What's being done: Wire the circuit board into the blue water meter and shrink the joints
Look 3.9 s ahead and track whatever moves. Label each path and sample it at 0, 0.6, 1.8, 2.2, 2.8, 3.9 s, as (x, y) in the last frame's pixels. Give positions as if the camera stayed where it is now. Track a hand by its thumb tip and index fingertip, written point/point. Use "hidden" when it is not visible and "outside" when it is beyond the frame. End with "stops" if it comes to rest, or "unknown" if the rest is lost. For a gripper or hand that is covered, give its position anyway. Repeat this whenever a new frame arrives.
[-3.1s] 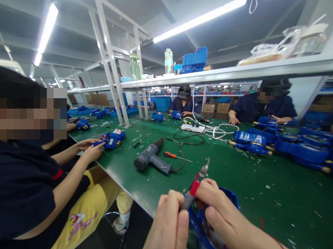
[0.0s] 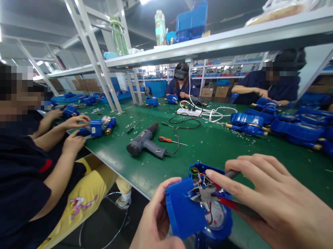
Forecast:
red-handled cutting pliers: (219, 196) (214, 196) (251, 160) (256, 159) hidden (204, 181)
circuit board with display in blue tray: (186, 207) (181, 209) (179, 203) (178, 202) (175, 198) (183, 207)
left hand: outside/(182, 182) (191, 238)/(179, 183) (170, 211)/(174, 177) (177, 225)/(173, 179) (167, 217)/(170, 178) (172, 193)/(174, 190)
right hand: (237, 193)/(210, 177) (223, 186)/(204, 174) (242, 173)/(230, 155) (263, 167)/(253, 147) unknown

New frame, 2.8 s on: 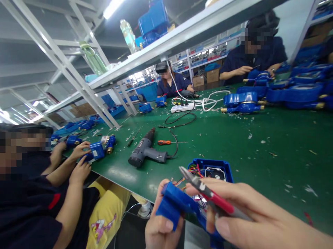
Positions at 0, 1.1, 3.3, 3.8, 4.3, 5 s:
red-handled cutting pliers: hidden (196, 181) (120, 167) stops
circuit board with display in blue tray: (176, 204) (179, 214) hidden hidden (171, 202) (164, 180)
gray heat gun: (144, 149) (144, 149) (144, 149) (144, 149) (145, 149) (157, 148)
left hand: (170, 225)/(168, 184) (171, 200)/(175, 195) unknown

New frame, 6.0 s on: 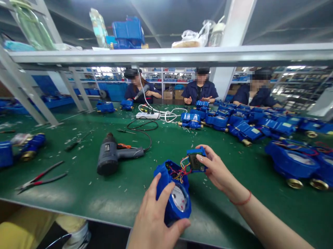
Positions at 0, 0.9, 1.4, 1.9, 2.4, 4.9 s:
circuit board with display in blue tray: (197, 160) (183, 247) (174, 239) (142, 227) (133, 227) hidden
open blue water meter: (173, 192) (166, 190) stops
left hand: (177, 219)/(173, 187) (159, 225)/(164, 219) (173, 237)/(174, 221) (148, 213)/(156, 209) (144, 214)/(145, 213) unknown
right hand: (197, 156)/(197, 150) outside unknown

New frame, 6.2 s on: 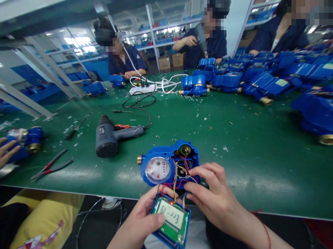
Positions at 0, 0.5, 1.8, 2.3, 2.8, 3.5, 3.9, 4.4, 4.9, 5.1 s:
circuit board with display in blue tray: (170, 219) (178, 209) (172, 210) (174, 217) (174, 211) (168, 197) stops
open blue water meter: (169, 166) (169, 166) (169, 166) (169, 166) (169, 166) (169, 166) (169, 166) (168, 170) (164, 179) (165, 174)
left hand: (167, 215)/(173, 196) (178, 204)/(177, 192) (171, 195)/(174, 196) (172, 200)/(175, 197) (168, 199)/(165, 189) (185, 188)/(188, 196) (176, 198)/(181, 196) (179, 205)/(182, 200) (186, 218)/(195, 214) (187, 207)/(191, 203)

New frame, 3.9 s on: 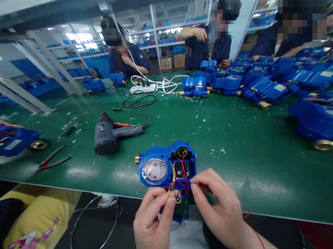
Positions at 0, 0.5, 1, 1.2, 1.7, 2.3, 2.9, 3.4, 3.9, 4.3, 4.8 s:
open blue water meter: (166, 166) (165, 169) (161, 178) (162, 173) (159, 154) (159, 154) (157, 157) (157, 160) stops
left hand: (172, 197)/(177, 195) (175, 204)/(178, 199) (182, 216)/(190, 213) (183, 206)/(186, 203) (169, 179)/(175, 180) (176, 182)/(182, 182) (171, 175)/(173, 179) (165, 177)/(167, 186) (171, 181)/(170, 187) (181, 191)/(173, 195) (177, 194)/(171, 202)
right hand: (195, 186)/(190, 185) (186, 188)/(183, 197) (189, 202)/(180, 203) (188, 185)/(176, 174) (177, 173)/(167, 166) (172, 170)/(175, 177) (172, 175)/(175, 182) (173, 175)/(175, 184) (170, 185)/(173, 191) (171, 184)/(175, 193) (173, 184)/(175, 193)

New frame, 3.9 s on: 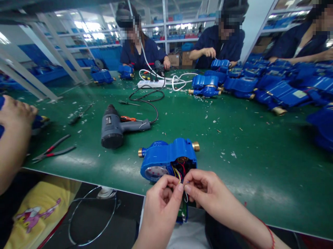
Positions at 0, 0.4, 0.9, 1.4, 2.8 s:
left hand: (181, 182)/(180, 188) (193, 194)/(183, 197) (188, 197)/(181, 204) (175, 193)/(170, 203) (174, 187)/(174, 185)
right hand: (182, 187)/(184, 193) (182, 185)/(185, 194) (184, 185)/(185, 195) (187, 187)/(189, 195) (182, 176)/(178, 175)

